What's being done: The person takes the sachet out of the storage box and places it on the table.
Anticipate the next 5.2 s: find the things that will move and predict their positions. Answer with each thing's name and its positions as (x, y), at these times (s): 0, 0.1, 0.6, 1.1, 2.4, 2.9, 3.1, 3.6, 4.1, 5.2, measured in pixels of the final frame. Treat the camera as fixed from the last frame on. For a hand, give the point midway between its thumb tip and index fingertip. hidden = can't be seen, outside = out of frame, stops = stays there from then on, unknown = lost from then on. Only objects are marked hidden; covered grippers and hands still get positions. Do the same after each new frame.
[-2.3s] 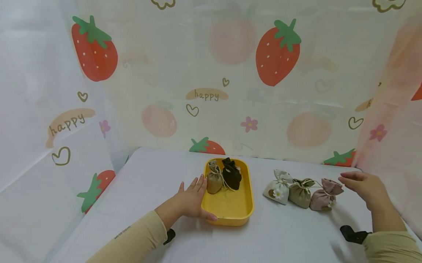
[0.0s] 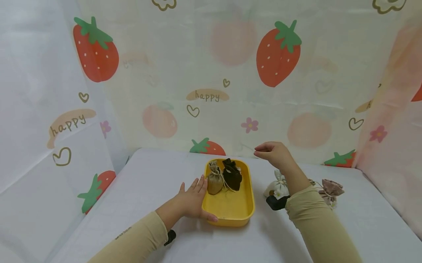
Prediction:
dark brown drawstring sachet: (232, 176) (232, 176) (232, 176) (232, 176) (231, 175) (234, 174) (235, 170) (241, 167) (255, 171) (274, 203)
right hand: (249, 150) (246, 151) (236, 155) (233, 157) (231, 163) (235, 160) (236, 157) (243, 153) (256, 155) (274, 184)

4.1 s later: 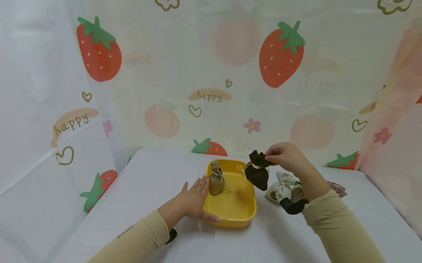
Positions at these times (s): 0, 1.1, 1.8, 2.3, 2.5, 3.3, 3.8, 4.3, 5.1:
dark brown drawstring sachet: (257, 172) (277, 205) (279, 206) (276, 199) stops
right hand: (258, 156) (276, 185) (281, 187) (282, 181) (281, 177) (255, 163) (239, 160) (224, 162) (216, 166)

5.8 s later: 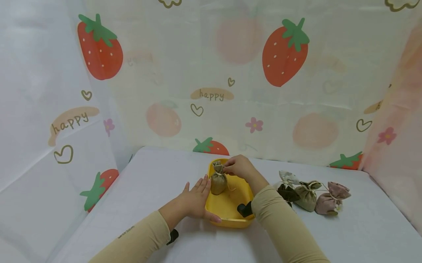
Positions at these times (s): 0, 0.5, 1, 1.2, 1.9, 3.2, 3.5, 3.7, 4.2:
tan drawstring sachet with white flower: (219, 179) (220, 179) (222, 177) (223, 176) (234, 174) (305, 190) (319, 194) (322, 197) (320, 205)
right hand: (220, 166) (221, 165) (222, 162) (224, 161) (236, 155) (305, 166) (319, 172) (322, 176) (318, 185)

